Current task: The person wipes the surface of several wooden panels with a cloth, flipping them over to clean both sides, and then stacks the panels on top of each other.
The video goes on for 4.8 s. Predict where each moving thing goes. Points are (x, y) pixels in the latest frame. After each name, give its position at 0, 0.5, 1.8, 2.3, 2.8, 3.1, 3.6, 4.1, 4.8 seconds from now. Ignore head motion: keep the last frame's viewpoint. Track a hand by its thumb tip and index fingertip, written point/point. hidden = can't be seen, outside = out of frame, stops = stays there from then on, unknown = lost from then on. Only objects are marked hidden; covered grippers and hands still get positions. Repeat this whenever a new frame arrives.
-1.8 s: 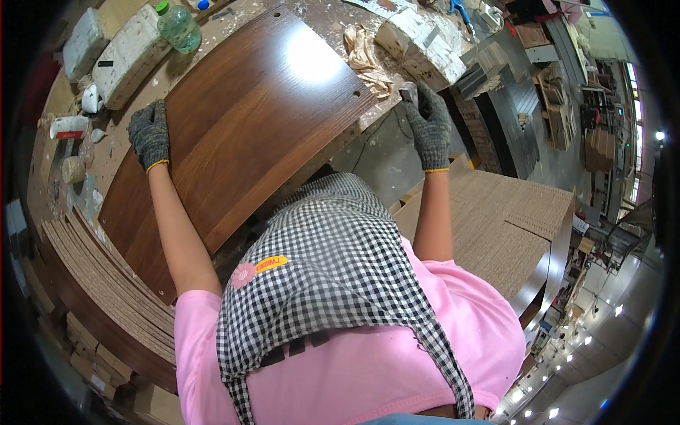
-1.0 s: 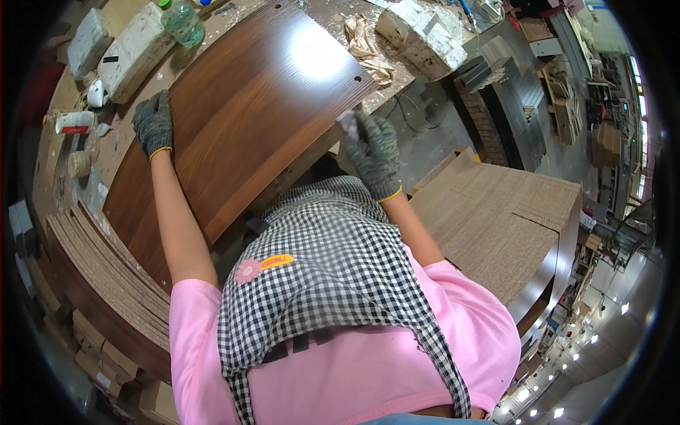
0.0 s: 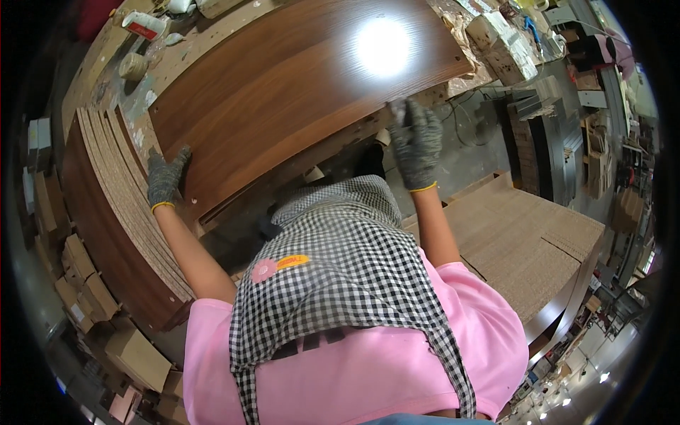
dark brown wooden panel: (297, 98) (284, 98) (270, 100) (253, 114) (257, 102) (294, 91) (310, 87) (306, 102) (305, 87)
small gray sanding piece: (397, 110) (347, 132) (228, 230) (215, 208) (228, 236) (320, 147) (497, 3) hidden hidden
left hand: (186, 149)/(149, 148) (192, 150)/(173, 161) (202, 155)/(181, 155) (197, 160)/(181, 162) (194, 159)/(177, 155) (191, 172)/(171, 165) (183, 182)/(162, 175) (179, 194)/(158, 191) (179, 152)/(154, 163)
right hand: (399, 117)/(411, 103) (350, 146)/(360, 121) (250, 227)/(224, 222) (237, 211)/(210, 199) (244, 244)/(225, 227) (323, 168)/(322, 134) (498, 10)/(504, 5) (475, 5)/outside (475, 37)/(474, 28)

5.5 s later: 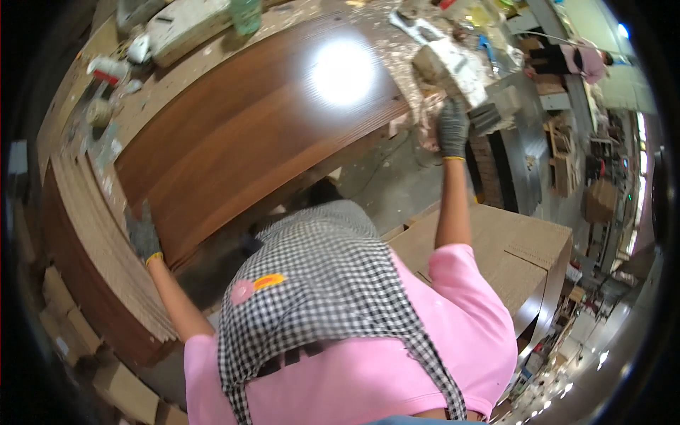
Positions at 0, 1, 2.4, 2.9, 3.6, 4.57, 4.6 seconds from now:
dark brown wooden panel: (260, 127) (222, 150) (229, 147) (230, 146) (227, 147) (213, 158) (211, 157)
stained beige cloth: (430, 119) (243, 198) (230, 147) (311, 104) (302, 131) (171, 236) (168, 242)
left hand: (143, 203)/(124, 204) (155, 208)/(134, 207) (141, 206)/(139, 203) (140, 202)/(140, 200) (146, 199)/(133, 203) (156, 205)/(142, 208) (156, 205)/(142, 211)
right hand: (444, 109)/(446, 100) (265, 204)/(246, 183) (250, 169)/(245, 157) (327, 108)/(329, 88) (312, 173)/(296, 150) (210, 252)/(184, 246) (203, 260)/(177, 254)

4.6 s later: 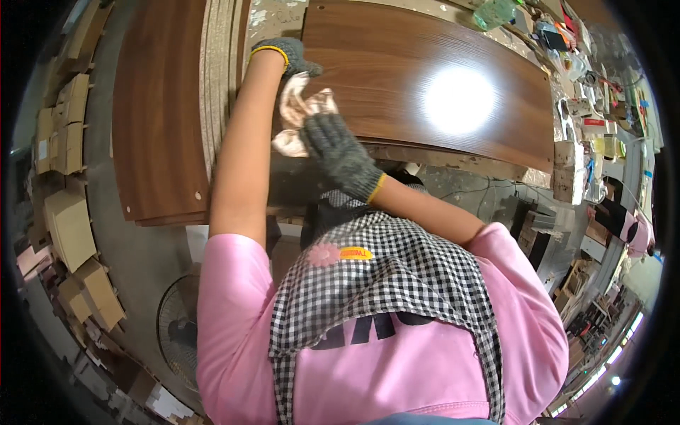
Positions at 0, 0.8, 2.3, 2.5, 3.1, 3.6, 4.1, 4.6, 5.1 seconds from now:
dark brown wooden panel: (416, 83) (427, 84) (431, 92) (443, 94) (434, 95) (420, 83) (433, 82) (432, 81) (418, 83)
stained beige cloth: (300, 115) (280, 118) (484, 112) (562, 173) (559, 158) outside (553, 37) outside (517, 6)
green plastic bottle: (494, 13) (494, 13) (494, 13) (494, 13) (494, 13) (489, 16) (516, 21) (494, 17) (490, 22)
left hand: (322, 72)/(288, 66) (316, 74)/(285, 66) (307, 67)/(283, 60) (303, 63)/(282, 52) (293, 70)/(274, 60) (302, 67)/(277, 62) (306, 69)/(279, 64) (315, 65)/(290, 60) (309, 64)/(281, 60)
right hand: (329, 159)/(309, 133) (292, 153)/(281, 135) (485, 148)/(495, 127) (554, 180)/(556, 179) (558, 163)/(560, 162) outside (564, 46)/(559, 35) (522, 8)/(532, 5) (514, 24)/(519, 16)

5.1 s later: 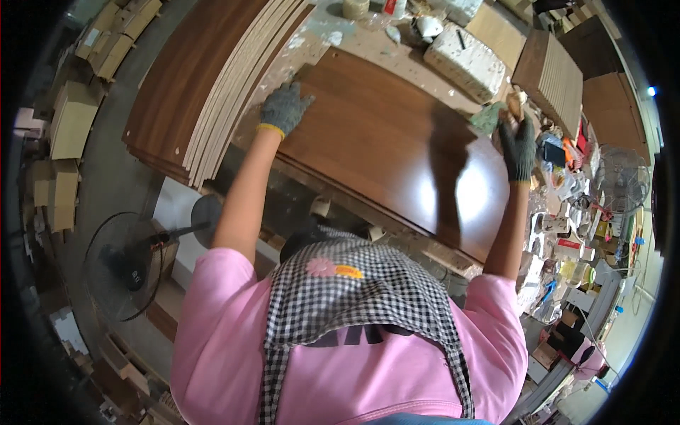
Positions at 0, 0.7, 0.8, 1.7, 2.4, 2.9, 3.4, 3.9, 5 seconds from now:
dark brown wooden panel: (393, 149) (404, 148) (396, 144) (407, 159) (408, 161) (409, 159) (406, 163) (398, 153) (403, 149)
stained beige cloth: (515, 106) (284, 125) (340, 146) (373, 135) (488, 233) (418, 147) (482, 142) (456, 109) (289, 99)
left hand: (310, 96)/(295, 83) (318, 96)/(308, 75) (312, 99)/(305, 77) (288, 99)/(283, 91) (281, 101)/(279, 92) (281, 104)/(279, 96) (276, 110)/(273, 104) (274, 127)/(277, 114) (247, 95)/(261, 94)
right hand: (504, 122)/(515, 116) (290, 166)/(281, 139) (351, 194)/(343, 164) (367, 174)/(378, 150) (469, 252)/(490, 246) (398, 182)/(410, 158) (465, 163)/(478, 151) (433, 114)/(449, 99) (290, 130)/(288, 116)

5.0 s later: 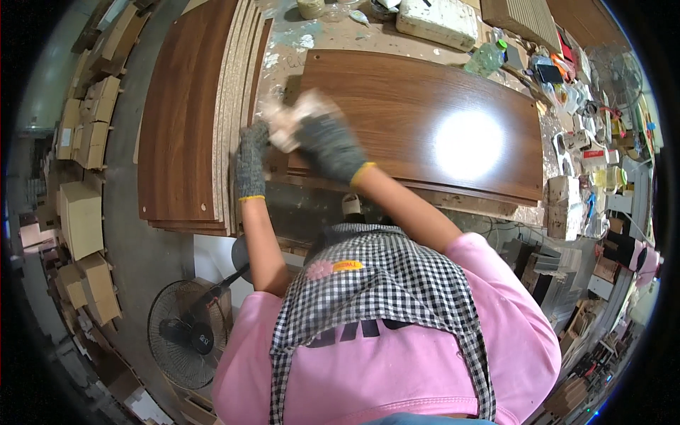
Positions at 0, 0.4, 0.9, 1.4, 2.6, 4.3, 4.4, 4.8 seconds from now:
dark brown wooden panel: (414, 122) (435, 129) (433, 134) (435, 158) (425, 94) (448, 96) (428, 103) (422, 134)
stained beige cloth: (292, 117) (421, 127) (540, 169) (535, 231) (594, 116) (546, 172) (536, 167) (539, 184)
left hand: (247, 130)/(259, 124) (283, 135)/(277, 123) (302, 128)/(278, 117) (287, 165)/(268, 153) (239, 32)/(254, 30) (251, 71)/(260, 68) (253, 74)/(246, 83) (275, 101)/(277, 108)
right hand: (305, 146)/(297, 133) (429, 168)/(435, 146) (530, 180)/(540, 178) (531, 234)/(537, 230) (594, 130)/(598, 122) (556, 169)/(559, 171) (539, 162)/(547, 155) (541, 176)/(547, 174)

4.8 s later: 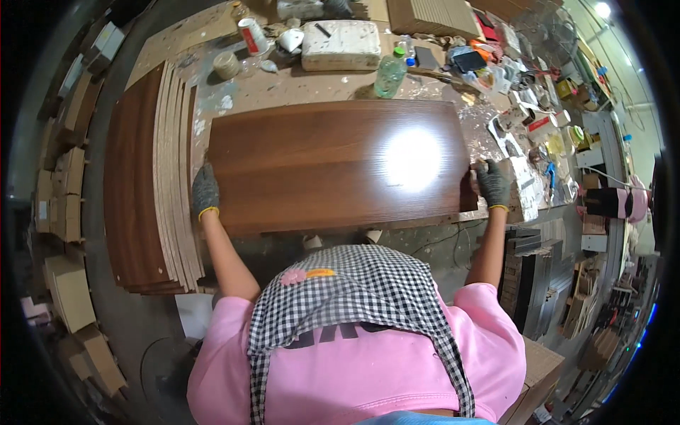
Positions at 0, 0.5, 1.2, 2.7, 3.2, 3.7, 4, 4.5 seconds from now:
dark brown wooden panel: (340, 165) (331, 167) (340, 168) (337, 159) (307, 164) (292, 175) (296, 170) (299, 170)
stained beige cloth: (477, 175) (442, 108) (466, 151) (485, 122) (199, 190) (304, 147) (226, 268) (213, 134)
left hand: (205, 167)/(210, 172) (211, 172)/(210, 177) (206, 166)/(207, 176) (213, 203)/(211, 198) (208, 225)/(203, 217) (195, 220)/(207, 206) (188, 218)/(200, 209) (222, 227)/(222, 218)
right hand: (477, 167)/(485, 163) (454, 123)/(457, 108) (455, 177)/(461, 167) (475, 131)/(477, 121) (222, 210)/(213, 202) (297, 199)/(294, 164) (236, 255)/(225, 247) (219, 165)/(214, 151)

